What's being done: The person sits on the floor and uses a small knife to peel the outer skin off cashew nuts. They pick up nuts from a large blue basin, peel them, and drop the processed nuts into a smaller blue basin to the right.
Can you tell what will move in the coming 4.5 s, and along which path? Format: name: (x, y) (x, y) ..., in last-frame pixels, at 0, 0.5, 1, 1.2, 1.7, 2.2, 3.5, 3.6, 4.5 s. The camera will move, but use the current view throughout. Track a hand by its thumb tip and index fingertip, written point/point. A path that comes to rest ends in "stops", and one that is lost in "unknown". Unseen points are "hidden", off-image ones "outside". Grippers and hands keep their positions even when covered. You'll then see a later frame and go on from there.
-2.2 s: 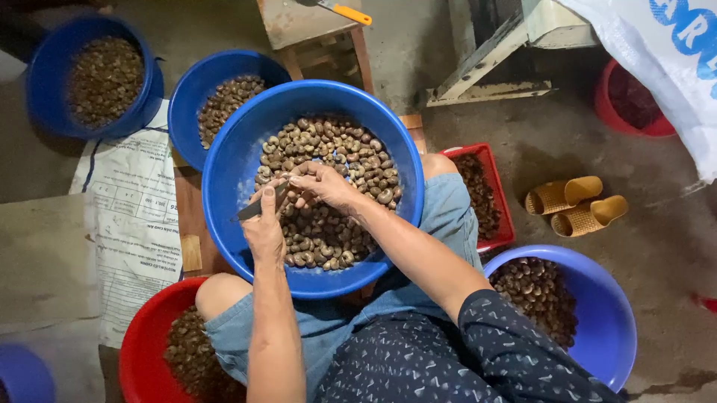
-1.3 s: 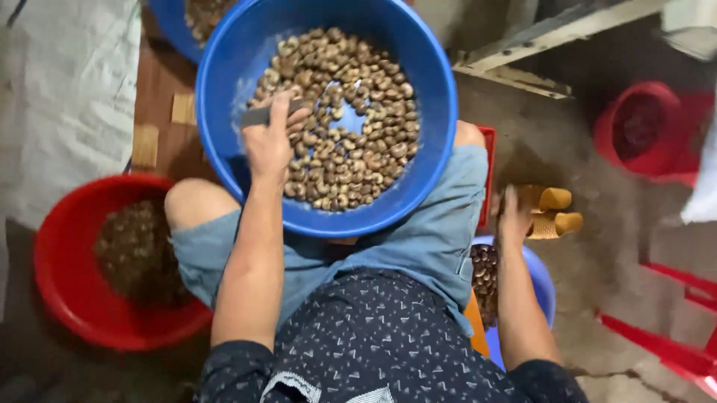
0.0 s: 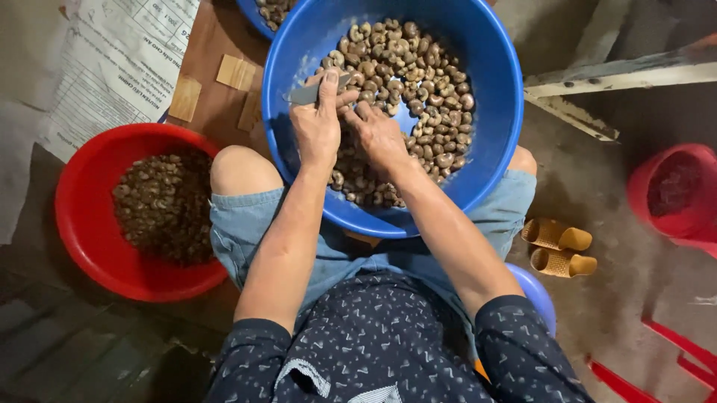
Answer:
small dark peeling knife: (315, 92) (344, 104) (343, 106) (339, 105) (335, 105) (327, 102) (334, 106) (334, 106) (329, 102)
cashew nut: hidden (374, 90) (374, 91) (370, 94) (367, 97) (366, 99) (363, 104) (364, 103) (363, 96)
left hand: (334, 79)/(341, 76) (366, 90)/(373, 82) (371, 94)/(373, 89) (368, 95)/(367, 90) (365, 93)/(362, 91) (351, 86)/(351, 87) (361, 98)/(358, 95) (361, 97)/(360, 95) (364, 79)/(359, 79)
right hand: (358, 129)/(347, 111) (382, 96)/(376, 90) (377, 100)/(374, 81) (373, 101)/(371, 81) (360, 110)/(362, 84) (363, 109)/(362, 86) (359, 112)/(361, 90) (357, 114)/(361, 89) (365, 99)/(361, 83)

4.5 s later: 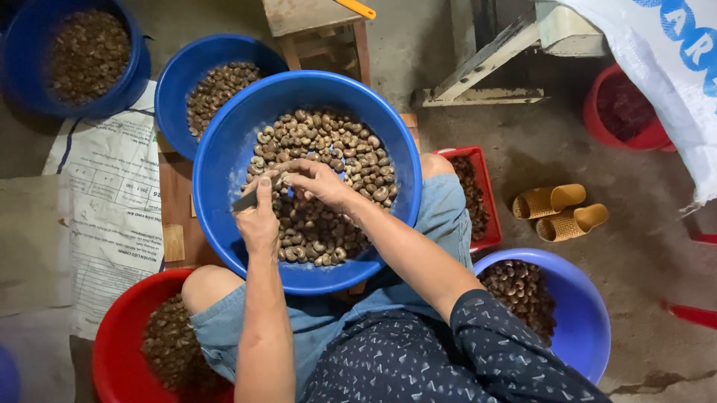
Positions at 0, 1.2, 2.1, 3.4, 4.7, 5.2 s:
small dark peeling knife: (252, 198) (253, 198) (259, 195) (237, 203) (251, 197) (253, 198)
left hand: (269, 170)/(271, 169) (266, 175)/(271, 174) (265, 179)/(271, 176) (243, 177)/(252, 174) (270, 177)/(276, 172) (272, 177)/(277, 172)
right hand: (287, 180)/(281, 168) (289, 174)/(279, 170) (501, 262)/(502, 271) (289, 183)/(281, 176) (289, 183)/(285, 168) (290, 181)/(286, 166)

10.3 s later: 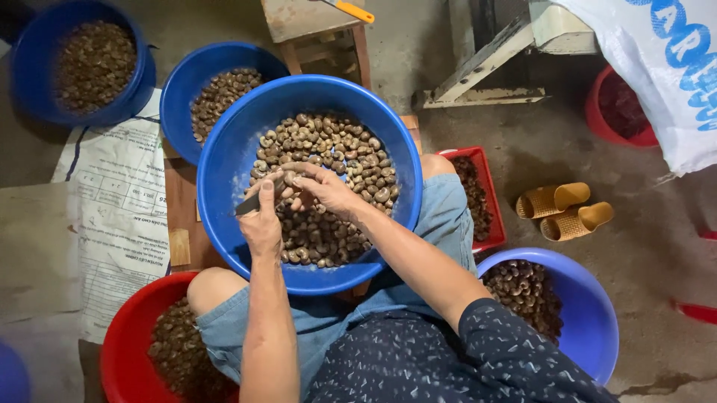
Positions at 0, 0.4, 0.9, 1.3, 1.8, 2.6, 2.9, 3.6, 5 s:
small dark peeling knife: (254, 200) (258, 201) (259, 200) (253, 197) (259, 195) (240, 200) (237, 203) (242, 199) (251, 201)
cashew nut: (287, 177) (288, 180) (288, 181) (320, 160) hidden hidden hidden hidden hidden
left hand: (269, 177)/(276, 172) (276, 178)/(279, 177) (281, 181)/(280, 180) (261, 180)/(269, 178) (268, 179)/(273, 175) (238, 182)/(248, 174) (239, 183)/(244, 178) (245, 183)/(254, 179) (260, 179)/(269, 176)
right hand: (297, 179)/(285, 165) (293, 184)/(284, 165) (294, 186)/(286, 167) (318, 171)/(314, 146) (505, 229)/(501, 246) (326, 196)/(311, 188) (292, 225)/(280, 222) (291, 224)/(283, 212) (285, 186)/(281, 176)

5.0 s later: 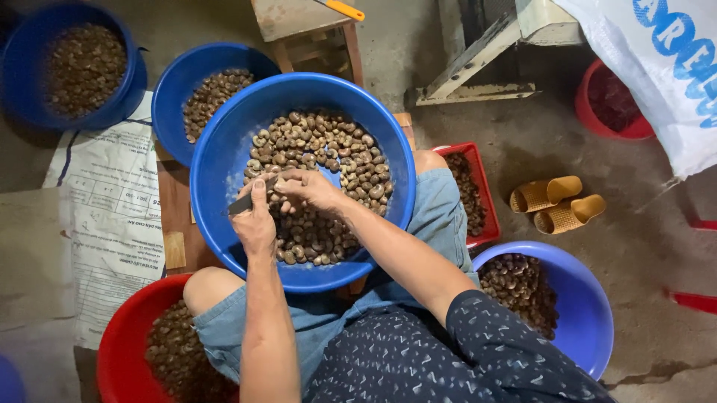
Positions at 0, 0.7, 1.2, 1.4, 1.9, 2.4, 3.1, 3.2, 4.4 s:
small dark peeling knife: (248, 200) (248, 201) (248, 200) (249, 199) (250, 201) (253, 199) (254, 201) (250, 202) (243, 215)
left hand: (257, 178)/(265, 176) (257, 178)/(264, 175) (262, 178)/(267, 176) (264, 179)/(268, 176) (266, 179)/(269, 179) (267, 181)/(269, 179) (267, 179)/(268, 178) (265, 179)/(269, 178) (251, 200)/(256, 196)
right hand: (281, 185)/(277, 175) (282, 181)/(278, 169) (282, 180)/(278, 169) (283, 183)/(280, 168) (281, 193)/(275, 174) (290, 187)/(288, 170) (286, 190)/(283, 178) (286, 187)/(282, 177) (445, 162)/(442, 151)

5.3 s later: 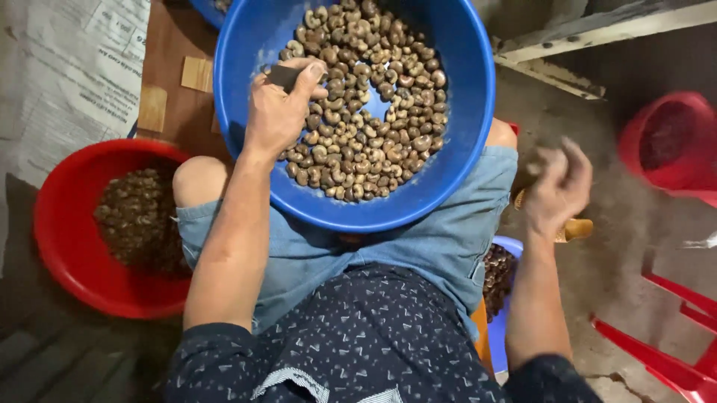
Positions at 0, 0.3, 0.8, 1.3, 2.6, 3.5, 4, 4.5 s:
small dark peeling knife: (289, 76) (298, 83) (310, 87) (300, 91) stops
cashew nut: hidden hidden (345, 79) (335, 85) (339, 97) (344, 95) stops
left hand: (318, 70)/(317, 63) (323, 73)/(326, 71) (335, 75)/(338, 73) (324, 75)/(331, 75) (325, 88)/(326, 87) (332, 83)/(337, 84) (331, 80)/(340, 81) (334, 85)/(338, 81)
right hand: (557, 158)/(565, 142) (396, 88)/(398, 71) (357, 82)/(357, 69) (340, 95)/(338, 75) (341, 114)/(339, 82) (345, 106)/(342, 74) (352, 99)/(347, 74) (344, 104)/(343, 81)

